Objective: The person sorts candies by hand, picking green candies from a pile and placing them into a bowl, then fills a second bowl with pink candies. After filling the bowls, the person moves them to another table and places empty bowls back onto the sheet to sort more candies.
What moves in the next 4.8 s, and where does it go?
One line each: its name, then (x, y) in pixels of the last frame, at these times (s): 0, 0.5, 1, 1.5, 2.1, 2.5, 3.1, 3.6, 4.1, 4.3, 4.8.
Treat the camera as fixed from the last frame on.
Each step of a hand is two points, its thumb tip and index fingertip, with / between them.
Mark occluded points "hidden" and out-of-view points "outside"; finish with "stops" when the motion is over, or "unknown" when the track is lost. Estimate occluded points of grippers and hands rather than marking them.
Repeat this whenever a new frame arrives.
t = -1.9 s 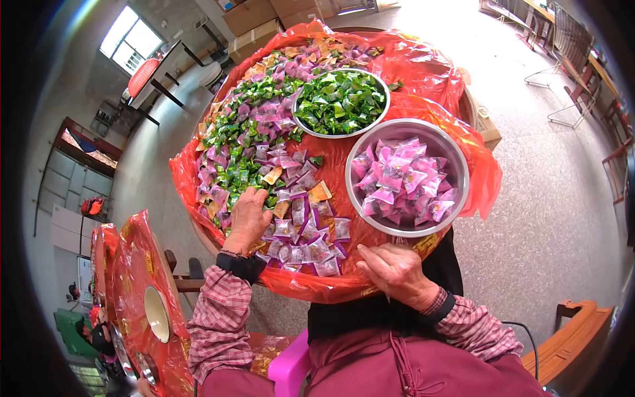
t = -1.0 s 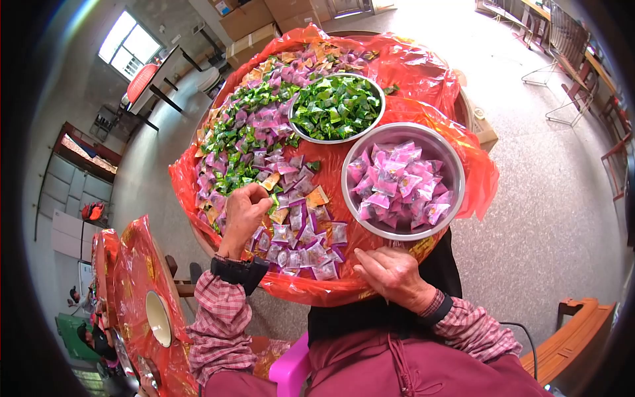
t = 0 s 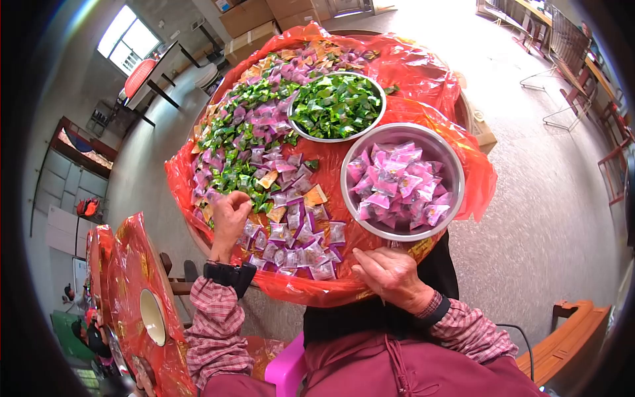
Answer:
left hand: (249, 202)/(250, 200) (339, 196)/(336, 179) (370, 188)/(374, 173) (392, 192)/(398, 175) (384, 202)/(390, 175) (392, 221)/(406, 196) (314, 212)/(311, 197) (301, 161)/(295, 152) (291, 198)/(281, 199) (278, 162)/(269, 156) (292, 121)/(288, 111)

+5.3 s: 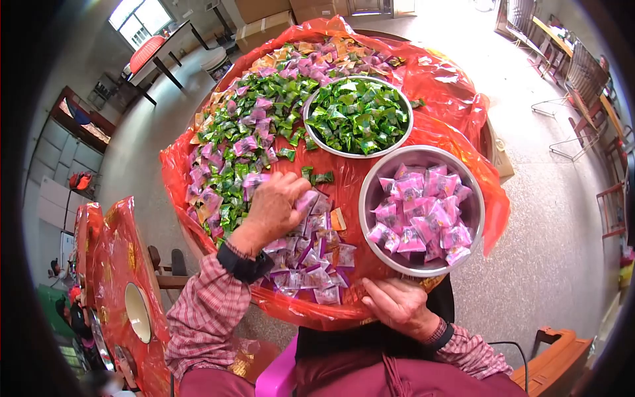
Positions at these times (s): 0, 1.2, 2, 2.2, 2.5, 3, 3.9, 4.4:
left hand: (308, 202)/(304, 191) (330, 241)/(331, 219) (327, 206)/(322, 181) (329, 204)/(321, 180) (298, 193)/(302, 186) (336, 201)/(334, 175) (317, 194)/(326, 188) (300, 205)/(299, 191)

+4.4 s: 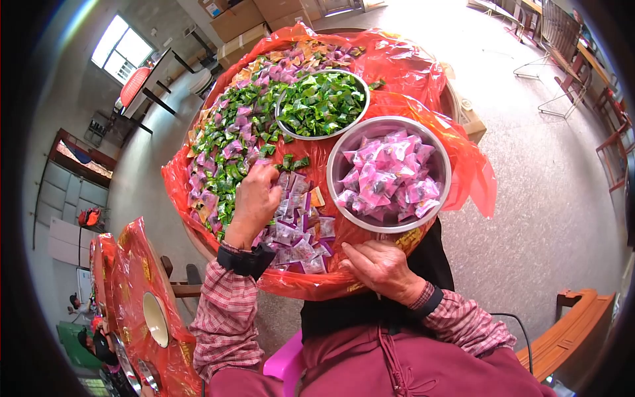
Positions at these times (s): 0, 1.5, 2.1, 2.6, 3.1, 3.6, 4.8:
metal bowl of green candies: (322, 104) (321, 104) (262, 98) (132, 287) (160, 380) (173, 388) (167, 381)
cream enamel bowl: (156, 320) (156, 320) (156, 320) (156, 320) (156, 320) (156, 320) (134, 211)
left hand: (278, 187)/(276, 175) (306, 130)/(307, 133) (254, 130)/(261, 126) (147, 309)/(142, 297) (181, 385)/(182, 387) (179, 396)/(181, 394) (146, 245)/(146, 237)

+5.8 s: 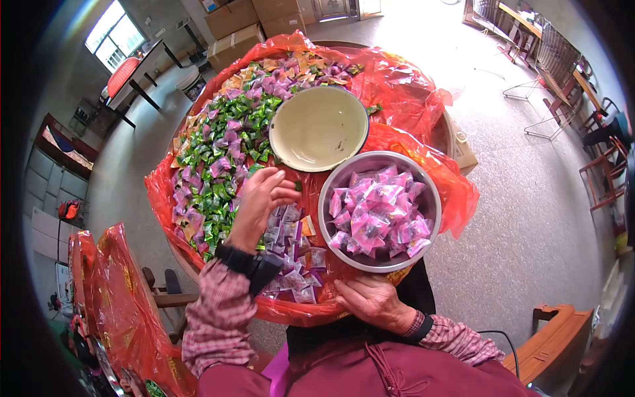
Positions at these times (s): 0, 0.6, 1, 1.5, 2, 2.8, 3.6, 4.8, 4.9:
left hand: (280, 172)/(281, 170) (252, 264)/(249, 258) (235, 266)/(234, 262) (250, 281)/(245, 275) (245, 286)/(233, 276) (233, 287)/(234, 280) (276, 286)/(275, 275) (323, 269)/(321, 263) (303, 265)/(299, 255)
right hand: (341, 299)/(340, 282) (318, 303)/(309, 288) (279, 298)/(262, 278) (249, 257)/(239, 250) (297, 214)/(279, 204) (256, 288)/(245, 277) (347, 255)/(340, 248) (341, 306)/(336, 295) (340, 306)/(336, 294)

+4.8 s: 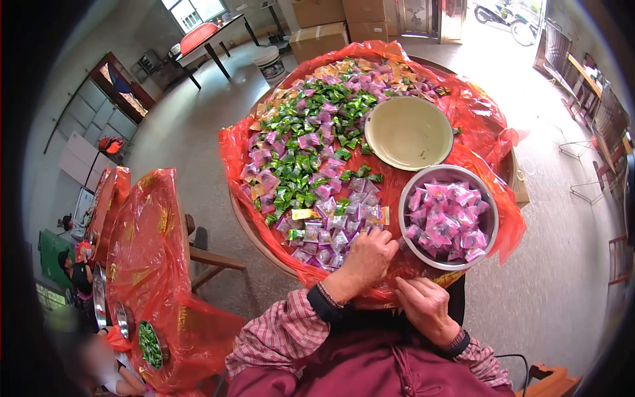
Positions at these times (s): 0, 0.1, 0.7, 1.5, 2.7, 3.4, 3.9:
red plastic sheet: (371, 178) (371, 178) (369, 177) (354, 180) (338, 174) stops
left hand: (388, 256)/(389, 250) (377, 246)/(377, 235) (236, 177)/(224, 182) (216, 183)/(218, 188) (258, 173)/(251, 170) (257, 194)/(248, 181) (274, 205)/(268, 189)

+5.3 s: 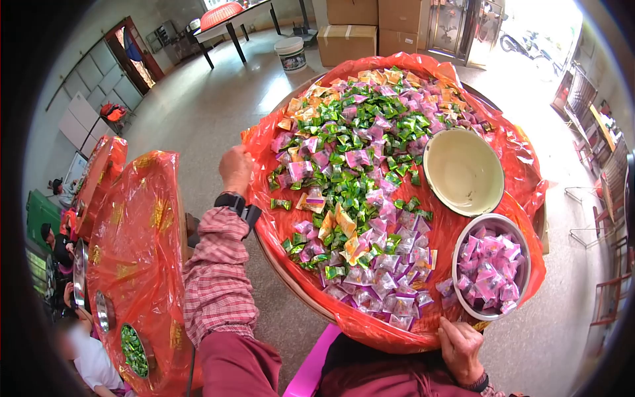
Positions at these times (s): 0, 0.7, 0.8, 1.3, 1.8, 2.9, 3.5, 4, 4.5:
left hand: (249, 154)/(244, 152) (221, 161)/(224, 166) (222, 162)/(224, 167) (226, 170)/(221, 171) (232, 196)/(236, 194) (397, 213)/(383, 191) (306, 173)/(301, 161) (331, 186)/(337, 178) (335, 185)/(339, 182)

